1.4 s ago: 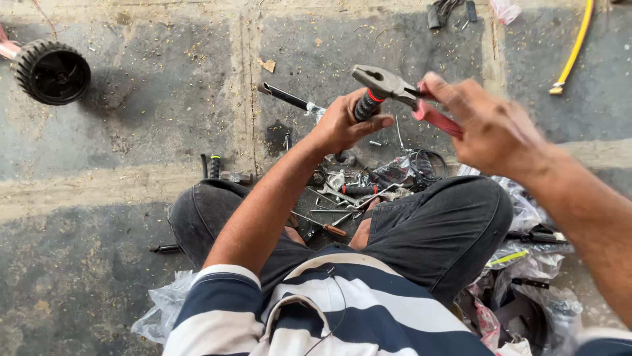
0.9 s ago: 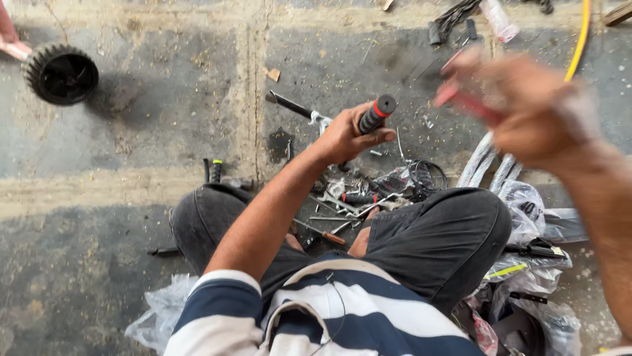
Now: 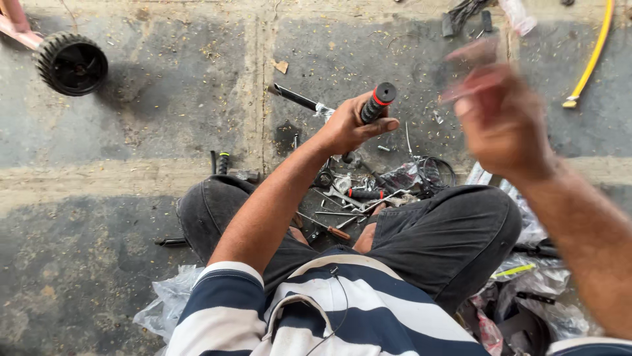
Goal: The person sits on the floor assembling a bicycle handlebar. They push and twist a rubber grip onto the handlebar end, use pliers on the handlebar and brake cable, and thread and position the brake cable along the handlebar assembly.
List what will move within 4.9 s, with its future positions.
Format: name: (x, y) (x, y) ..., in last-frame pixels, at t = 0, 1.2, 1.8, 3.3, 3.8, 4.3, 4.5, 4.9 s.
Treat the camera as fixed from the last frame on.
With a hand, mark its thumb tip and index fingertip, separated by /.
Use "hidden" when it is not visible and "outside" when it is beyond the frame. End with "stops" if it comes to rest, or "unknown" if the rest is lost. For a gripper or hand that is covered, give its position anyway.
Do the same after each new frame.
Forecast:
black bicycle handlebar with stem and wrapping: (344, 127) (302, 133) (315, 129) (291, 106) (293, 106) (295, 106) (296, 106) (304, 97)
red-handled pliers: (469, 74) (363, 193) (373, 199) (364, 195) (373, 193) stops
black brake lever: (316, 236) (316, 236) (316, 236) (316, 236) (316, 236) (316, 236) (315, 235) (321, 220)
left hand: (394, 127)/(378, 121) (286, 105)/(314, 110) (281, 82)/(294, 75) (295, 93)/(298, 105) unknown
right hand: (470, 101)/(471, 50) (355, 200)/(368, 183) (328, 172)/(329, 169) (345, 183)/(348, 174) (341, 193)/(342, 185) (323, 238)/(315, 230) (312, 241)/(309, 234) (318, 231)/(322, 221)

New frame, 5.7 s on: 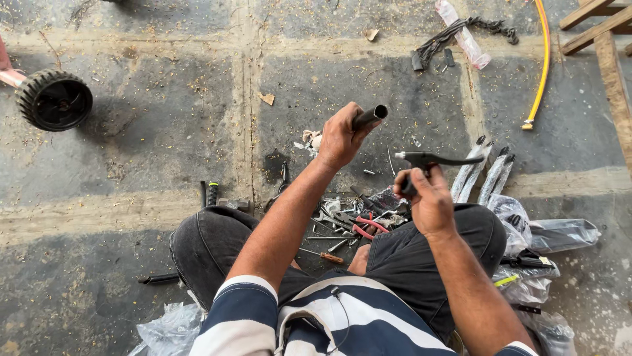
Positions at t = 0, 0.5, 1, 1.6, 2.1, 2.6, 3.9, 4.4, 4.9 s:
black bicycle handlebar with stem and wrapping: (331, 136) (335, 150) (314, 138) (319, 121) (321, 128) (322, 137) (339, 153) (332, 148) (336, 149)
red-handled pliers: (360, 224) (360, 224) (360, 224) (348, 206) (380, 174) (409, 140) (474, 173) (461, 170) (459, 155)
black brake lever: (425, 162) (358, 208) hidden hidden hidden hidden hidden hidden hidden
left hand: (379, 121)/(359, 119) (388, 141)/(381, 136) (378, 123)/(359, 127) (380, 83)/(354, 94) (383, 85)/(361, 90) (387, 97)/(364, 107) (413, 148)/(395, 144) (410, 137)/(388, 133) (407, 144)/(395, 134)
right hand: (416, 172)/(409, 167) (345, 207)/(352, 205) (333, 231)/(339, 222) (339, 197)/(344, 194) (375, 183)/(370, 166) (403, 161)/(413, 152) (490, 204)/(493, 193) (468, 198)/(477, 179) (473, 181)/(486, 159)

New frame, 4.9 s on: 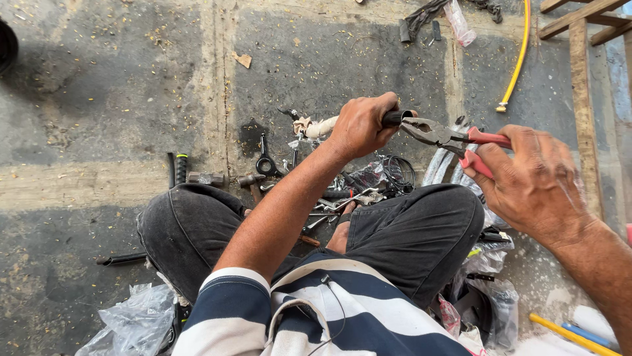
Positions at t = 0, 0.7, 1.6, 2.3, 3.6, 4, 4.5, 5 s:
black bicycle handlebar with stem and wrapping: (325, 126) (333, 132) (330, 109) stops
red-handled pliers: (454, 141) (466, 178) (473, 88) (455, 94) (436, 79) (478, 35) (458, 82) (436, 95)
left hand: (400, 125)/(389, 114) (413, 147)/(396, 136) (427, 105)/(403, 100) (419, 101)/(407, 88) (441, 106)/(410, 101) (436, 102)/(407, 99) (430, 108)/(405, 101) (427, 99)/(414, 88)
right hand: (467, 169)/(484, 147) (478, 210)/(480, 197) (506, 103)/(519, 57) (484, 104)/(480, 63) (465, 91)/(465, 75) (477, 71)/(483, 66) (452, 91)/(453, 79) (467, 100)/(474, 95)

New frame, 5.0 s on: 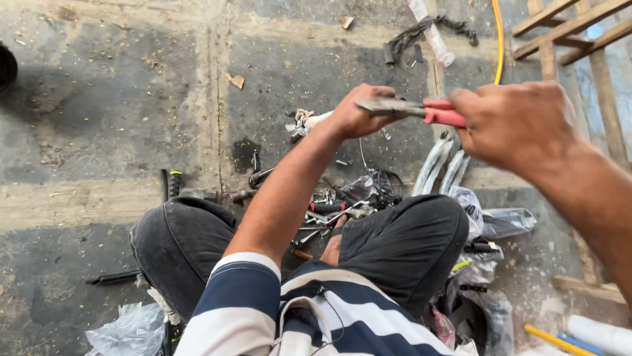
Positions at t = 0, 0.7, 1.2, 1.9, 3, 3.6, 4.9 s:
black bicycle handlebar with stem and wrapping: (320, 121) (321, 122) (319, 121) (325, 130) (313, 126) (304, 123) (299, 118)
red-handled pliers: (415, 110) (414, 94) (410, 117) (375, 155) (370, 131) (404, 135) (388, 135)
left hand: (408, 114)/(396, 104) (409, 116)/(403, 102) (400, 114)/(387, 105) (359, 83)/(344, 88) (349, 73)/(333, 64) (333, 75)/(315, 59) (332, 72)/(315, 54)
right hand: (441, 113)/(448, 109) (442, 111)/(446, 101) (437, 122)/(446, 113) (365, 154)/(363, 162) (391, 163)/(354, 131) (371, 137)/(348, 119) (359, 141)/(348, 132)

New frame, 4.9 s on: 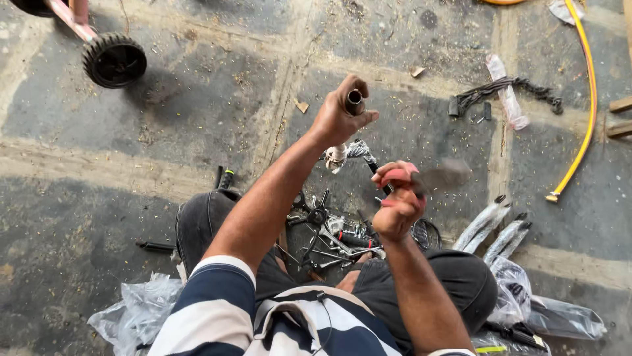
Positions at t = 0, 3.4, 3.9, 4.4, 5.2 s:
black bicycle handlebar with stem and wrapping: (340, 150) hidden hidden (340, 136) (340, 149)
red-handled pliers: (417, 184) (322, 246) stops
black brake lever: hidden (306, 278) (344, 227) (397, 225) (422, 223)
right hand: (386, 183)/(378, 173) (307, 277)/(311, 275) (338, 236)/(342, 221) (387, 230)/(390, 222) (395, 231)/(408, 210)

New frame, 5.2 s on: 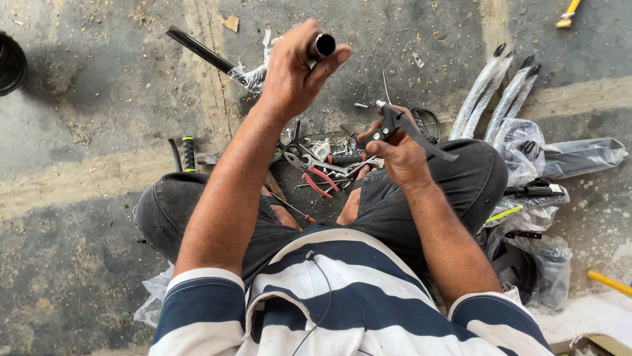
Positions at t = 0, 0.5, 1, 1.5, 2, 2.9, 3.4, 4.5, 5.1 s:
black bicycle handlebar with stem and wrapping: (267, 74) (277, 81) (292, 98) (301, 108) (284, 95) (262, 54) (284, 64) (289, 88) (292, 88)
red-handled pliers: (312, 173) (312, 173) (312, 173) (312, 173) (312, 173) (309, 165) (394, 94) outside outside
black brake lever: (400, 125) (428, 118) (422, 103) (422, 106) (380, 65) outside outside outside outside
left hand: (350, 55)/(317, 54) (346, 92)/(332, 77) (380, 111)/(357, 107) (381, 131)/(372, 122) (366, 88)/(352, 73) (326, 25)/(322, 24) (336, 7)/(324, 7) (355, 43)/(349, 26) (353, 41)/(348, 22)
right hand: (371, 147)/(381, 114) (443, 110)/(406, 123) (412, 86)/(396, 112) (400, 89)/(403, 120) (433, 62)/(390, 65) (288, 168)/(300, 167) (365, 119)/(368, 108) outside (399, 26)/outside

